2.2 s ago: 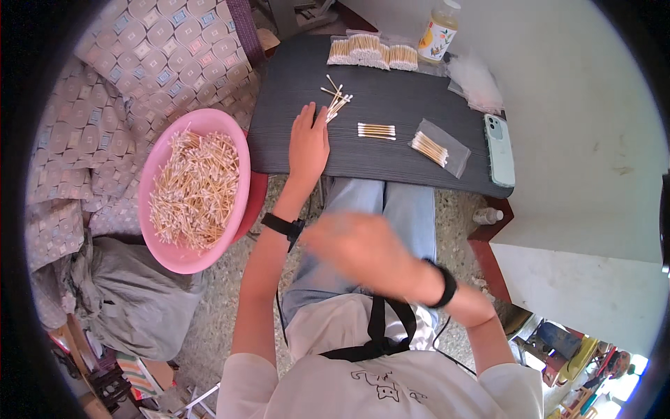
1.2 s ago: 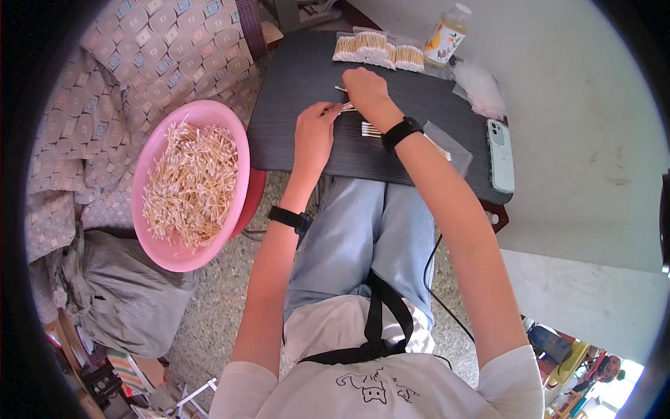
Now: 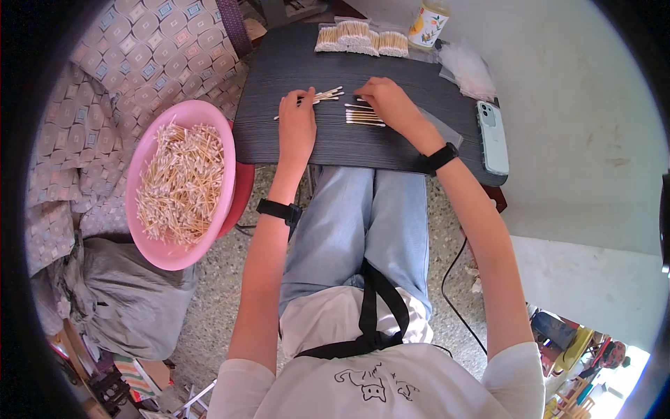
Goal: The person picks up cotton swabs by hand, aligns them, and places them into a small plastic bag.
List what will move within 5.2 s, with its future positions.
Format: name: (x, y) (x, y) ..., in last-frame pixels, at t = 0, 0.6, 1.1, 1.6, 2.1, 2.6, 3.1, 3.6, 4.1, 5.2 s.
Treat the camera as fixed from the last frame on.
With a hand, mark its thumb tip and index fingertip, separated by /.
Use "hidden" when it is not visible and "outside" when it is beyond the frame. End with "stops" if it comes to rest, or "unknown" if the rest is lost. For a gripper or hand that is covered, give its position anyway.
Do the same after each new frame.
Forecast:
left hand: (309, 105)/(311, 89) (356, 120)/(355, 95) (357, 121)/(357, 98) (350, 117)/(349, 98) (346, 120)/(344, 100) (346, 119)/(345, 99) (348, 120)/(346, 100) (348, 120)/(346, 99) (354, 118)/(352, 97) (349, 126)/(348, 101)
right hand: (363, 98)/(356, 94) (385, 124)/(379, 99) (379, 126)/(370, 103) outside/(368, 418) outside outside outside outside/(429, 404) outside (366, 123)/(383, 97)

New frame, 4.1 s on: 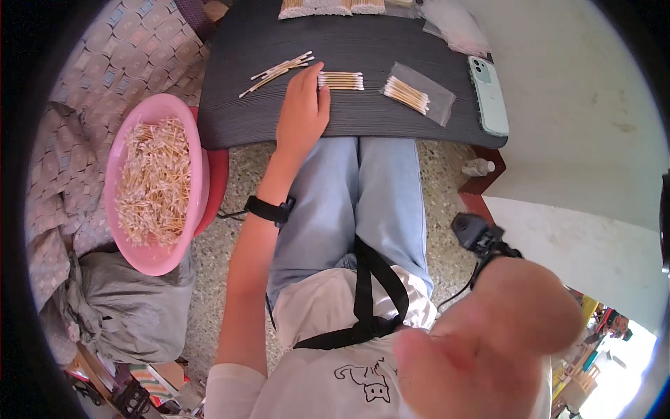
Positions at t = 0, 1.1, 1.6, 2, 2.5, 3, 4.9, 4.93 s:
aligned bunch of cotton swabs: (341, 81) (347, 83) (341, 82) (346, 85) (348, 97) (376, 150) (392, 101) (393, 101)
small clear plastic bag with swabs: (418, 94) (418, 94) (418, 94) (418, 94) (418, 94) (418, 94) (381, 93) (378, 92)
left hand: (334, 84)/(330, 61) (330, 93)/(326, 66) (335, 89)/(337, 65) (337, 89)/(337, 80) (334, 103)/(338, 91) (366, 151)/(376, 144) (397, 136)/(395, 116) (400, 133)/(396, 111)
right hand: outside (348, 87)/(366, 59) (355, 90)/(349, 71) (357, 87)/(354, 86) (364, 108)/(360, 99) (390, 153)/(381, 138) (412, 110)/(411, 107) (409, 110)/(407, 106)

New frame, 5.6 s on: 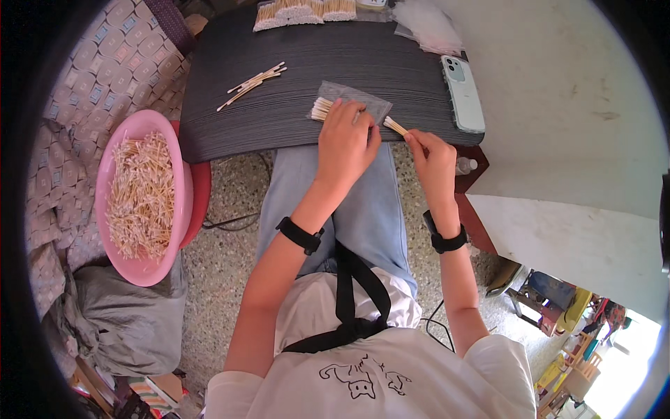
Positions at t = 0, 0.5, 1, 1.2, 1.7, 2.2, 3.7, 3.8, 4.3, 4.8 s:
aligned bunch of cotton swabs: (398, 128) (391, 122) (373, 109) (370, 108) (369, 109) hidden hidden hidden hidden hidden
small clear plastic bag with swabs: (354, 103) (350, 100) (349, 99) (346, 100) (345, 102) (340, 102) (330, 101) (329, 101) (331, 99) (332, 96)
left hand: (375, 126)/(369, 122) (369, 119)/(365, 115) (370, 116)/(364, 112) (369, 116)/(363, 110) (369, 119)/(361, 104) (370, 118)/(362, 109) (315, 99)/(321, 82) (316, 101)/(322, 84) (319, 100)/(322, 88) (329, 100)/(322, 82)
right hand: (409, 135)/(411, 133) (401, 131)/(401, 128) (386, 115)/(386, 114) (383, 112)/(382, 108) (384, 117)/(385, 107) (374, 115)/(374, 107) (344, 102)/(353, 92) (343, 102)/(350, 92) (350, 93)/(353, 88) (356, 95)/(362, 104)

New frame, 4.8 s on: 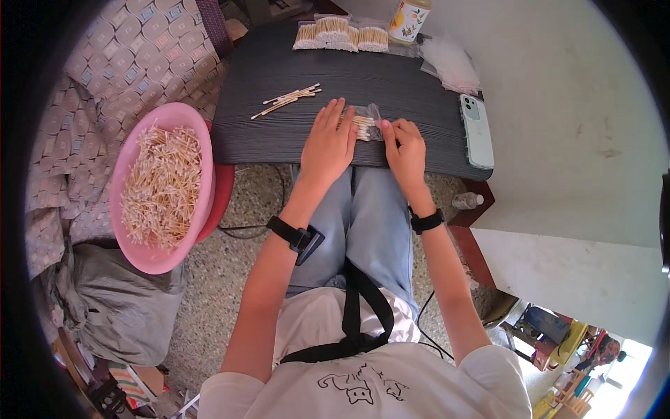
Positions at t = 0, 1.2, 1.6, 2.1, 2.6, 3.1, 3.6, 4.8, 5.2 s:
small clear plastic bag with swabs: (358, 122) (349, 114) (357, 114) (372, 118) (391, 121) (401, 121) stops
loose bunch of cotton swabs: (287, 100) (287, 100) (287, 100) (287, 100) (287, 100) (310, 97) (329, 125) (322, 116) (320, 116)
left hand: (355, 125)/(351, 108) (355, 125)/(347, 102) (365, 124)/(346, 101) (372, 128)/(365, 102) (311, 112)/(287, 87) (307, 112)/(302, 87) (328, 142)/(329, 111) (321, 129)/(318, 102) (319, 127)/(317, 104)
right hand: (381, 124)/(385, 132) (364, 132)/(367, 126) (379, 124)/(383, 125) (395, 128)/(400, 132) (404, 125)/(412, 99) (314, 111)/(317, 79) (330, 132)/(332, 104) (330, 133)/(329, 108) (329, 128)/(332, 103)

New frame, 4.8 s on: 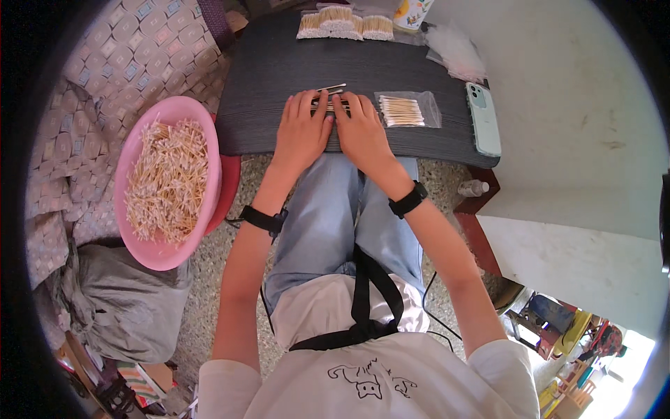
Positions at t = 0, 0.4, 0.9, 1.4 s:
left hand: (328, 118)/(324, 91) (326, 117)/(324, 93) (322, 105)/(322, 91) (319, 94)/(320, 90)

